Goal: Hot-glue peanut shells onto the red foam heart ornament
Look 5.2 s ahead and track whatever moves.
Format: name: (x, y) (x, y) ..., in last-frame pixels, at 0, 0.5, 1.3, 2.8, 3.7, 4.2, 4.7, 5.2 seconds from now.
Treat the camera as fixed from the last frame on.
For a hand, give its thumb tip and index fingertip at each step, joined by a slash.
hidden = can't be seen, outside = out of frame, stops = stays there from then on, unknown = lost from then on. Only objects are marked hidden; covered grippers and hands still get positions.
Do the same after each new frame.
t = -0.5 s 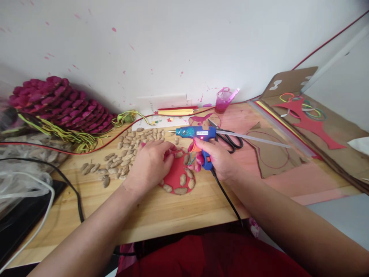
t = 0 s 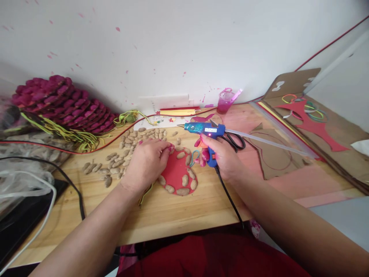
left hand: (168, 148)/(171, 154) (164, 144)/(167, 151) (171, 151)/(176, 151) (173, 152)/(174, 155) (160, 148)/(161, 148) (139, 135)/(144, 141) (113, 151)/(117, 149) (138, 163)/(145, 161)

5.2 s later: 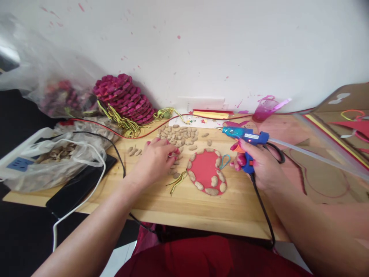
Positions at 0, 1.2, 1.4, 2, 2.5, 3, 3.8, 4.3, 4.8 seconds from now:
red foam heart ornament: (206, 172) (218, 172) stops
left hand: (172, 156)/(176, 155) (199, 192)/(203, 192) (196, 187)/(197, 190) (159, 144)/(158, 146) (172, 141)/(167, 142) (204, 158)/(207, 158) (204, 146)/(201, 151) (206, 150)/(200, 155) (206, 155)/(207, 156)

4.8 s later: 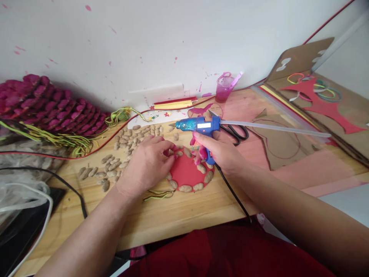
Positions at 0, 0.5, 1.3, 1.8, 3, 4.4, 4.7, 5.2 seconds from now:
blue hot glue gun: (204, 127) (203, 126) (211, 122) (212, 132) (203, 145) stops
peanut shell: (171, 152) (175, 152) (175, 149) (153, 132) stops
left hand: (173, 153)/(174, 153) (174, 151)/(176, 155) (175, 151)/(178, 151) (152, 133)/(151, 141) (151, 132)/(151, 140) (149, 132)/(148, 141) stops
right hand: (191, 132)/(196, 144) (190, 132)/(195, 145) (196, 127)/(200, 140) (198, 144)/(199, 151) (192, 158)/(199, 166) stops

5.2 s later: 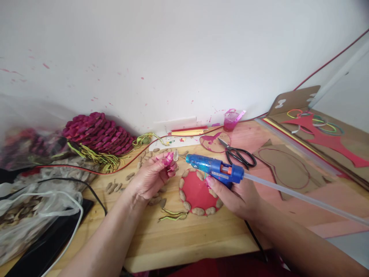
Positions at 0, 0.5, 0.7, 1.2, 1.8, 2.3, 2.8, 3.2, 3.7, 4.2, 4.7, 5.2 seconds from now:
blue hot glue gun: (216, 168) (215, 168) (215, 168) (214, 169) (213, 171) (213, 171) (214, 170) (214, 168) (223, 153) (219, 154) stops
peanut shell: (176, 155) (175, 155) (175, 155) (175, 155) (176, 156) (175, 156) (175, 155) (174, 155) (189, 173) (192, 173) stops
left hand: (173, 157)/(169, 163) (173, 157)/(169, 163) (173, 157)/(169, 162) (173, 156)/(170, 162) (174, 156)/(172, 161) (173, 156)/(171, 161) (173, 155)/(170, 161) (173, 156)/(170, 162) (188, 173)/(189, 172) (189, 173)/(190, 175) stops
right hand: (207, 180)/(213, 187) (207, 180)/(212, 188) (206, 181)/(212, 189) (206, 182)/(211, 189) (204, 183)/(205, 188) (205, 184)/(207, 188) (206, 182)/(210, 188) (206, 180)/(212, 188) (211, 154)/(213, 163) (208, 158)/(209, 166) (208, 160)/(211, 171) (207, 160)/(212, 172)

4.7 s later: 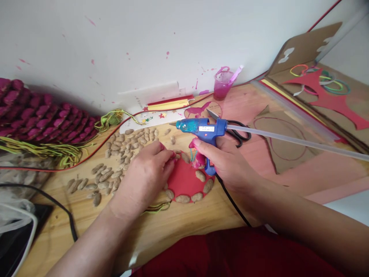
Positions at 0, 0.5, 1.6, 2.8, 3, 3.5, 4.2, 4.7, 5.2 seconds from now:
blue hot glue gun: (206, 132) (206, 132) (205, 131) (205, 130) (205, 129) (206, 126) (201, 126) (208, 129) (208, 128)
right hand: (192, 140)/(197, 154) (191, 140)/(198, 155) (189, 139)/(197, 153) (189, 139)/(195, 149) (190, 139)/(195, 149) (193, 135)/(194, 146) (193, 130)/(209, 145) (204, 141)/(221, 146) (202, 141)/(225, 151)

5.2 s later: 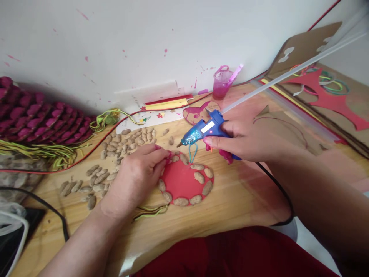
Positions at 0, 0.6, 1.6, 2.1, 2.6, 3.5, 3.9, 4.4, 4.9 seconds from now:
blue hot glue gun: (207, 129) (204, 135) (203, 137) (203, 138) (204, 137) (203, 138) (204, 138) (205, 137) (210, 120)
right hand: (201, 141)/(225, 152) (200, 147)/(226, 153) (201, 148)/(222, 152) (201, 147)/(223, 152) (203, 147)/(226, 152) (202, 148)/(223, 152) (203, 149)/(225, 153) (202, 149)/(225, 154) (202, 127)/(206, 141)

